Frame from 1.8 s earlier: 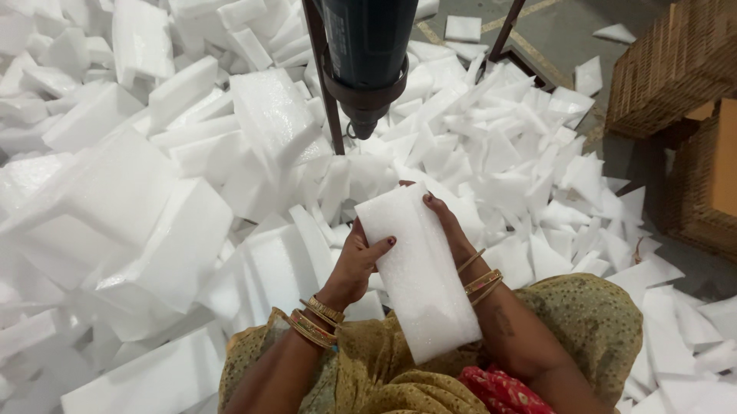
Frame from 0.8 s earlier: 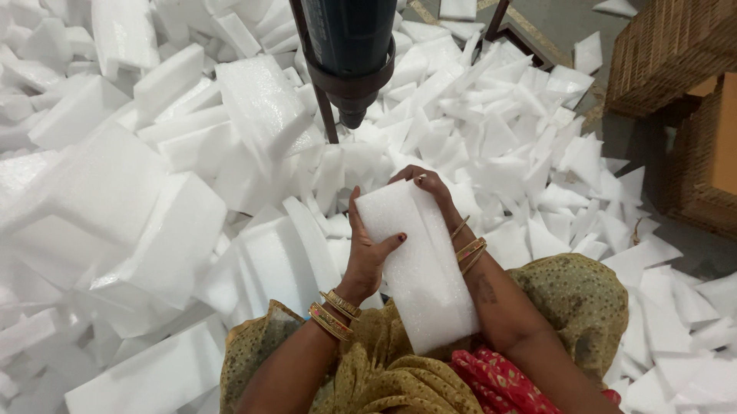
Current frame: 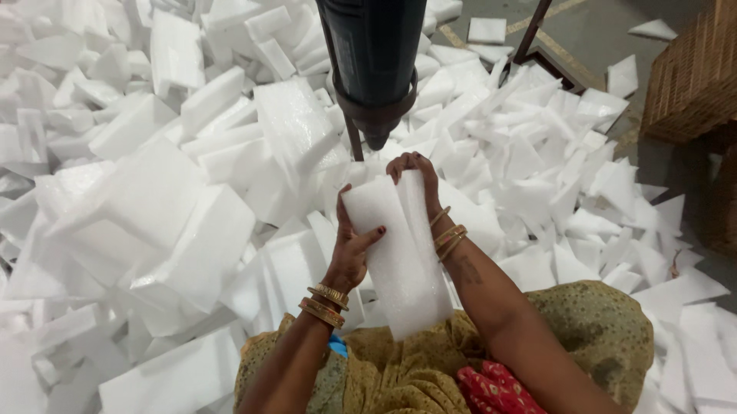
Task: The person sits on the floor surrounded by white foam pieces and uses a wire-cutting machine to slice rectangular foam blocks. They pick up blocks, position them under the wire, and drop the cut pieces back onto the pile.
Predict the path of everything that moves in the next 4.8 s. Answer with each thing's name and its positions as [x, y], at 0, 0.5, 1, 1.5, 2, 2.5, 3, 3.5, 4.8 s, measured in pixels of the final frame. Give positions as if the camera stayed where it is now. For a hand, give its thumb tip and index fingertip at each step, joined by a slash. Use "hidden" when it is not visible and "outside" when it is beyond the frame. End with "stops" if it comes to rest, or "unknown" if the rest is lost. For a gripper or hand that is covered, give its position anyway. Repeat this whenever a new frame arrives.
white layered foam block: [398, 255] [380, 210] [403, 255] [411, 276] [439, 215] [407, 259] [360, 235] [301, 205] [421, 314]
thin white foam slab: [325, 244] [325, 244] [325, 244] [325, 244] [325, 244] [325, 244] [325, 244] [325, 244] [479, 302]
left hand: [386, 233]/[349, 184] [363, 182]/[324, 142] [386, 232]/[353, 187] [402, 250]/[372, 194] [394, 251]/[391, 225] [363, 246]/[359, 221] [314, 209]/[297, 197] [242, 213]/[231, 200] [383, 231]/[396, 237]
right hand: [415, 153]/[405, 175] [375, 111]/[371, 137] [391, 152]/[391, 181] [431, 169]/[426, 197] [516, 154]/[500, 167] [448, 219]/[440, 200] [423, 214]/[415, 213] [345, 275]/[362, 241] [464, 266]/[474, 267]

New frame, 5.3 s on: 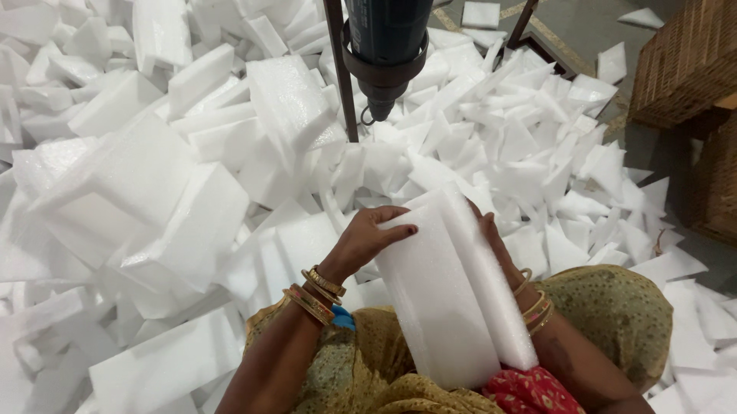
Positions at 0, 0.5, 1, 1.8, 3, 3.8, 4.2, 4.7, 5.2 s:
white layered foam block: [435, 294] [432, 291] [428, 290] [392, 209] [395, 264] [364, 229] [370, 196] [447, 228] [413, 294]
thin white foam slab: [488, 276] [483, 277] [479, 278] [435, 190] [427, 251] [376, 223] [372, 189] [459, 235] [412, 298]
left hand: [411, 225]/[412, 216] [409, 225]/[409, 219] [402, 219]/[404, 213] [359, 137]/[363, 129] [370, 192]/[370, 187] [307, 190]/[302, 191] [311, 207]/[310, 211] [361, 294]/[368, 283] [377, 206]/[389, 206]
right hand: [464, 231]/[448, 204] [454, 222]/[444, 194] [452, 222]/[436, 197] [409, 131]/[390, 137] [406, 200]/[398, 165] [433, 199]/[418, 185] [452, 196]/[447, 197] [517, 184]/[513, 174] [431, 220]/[427, 212]

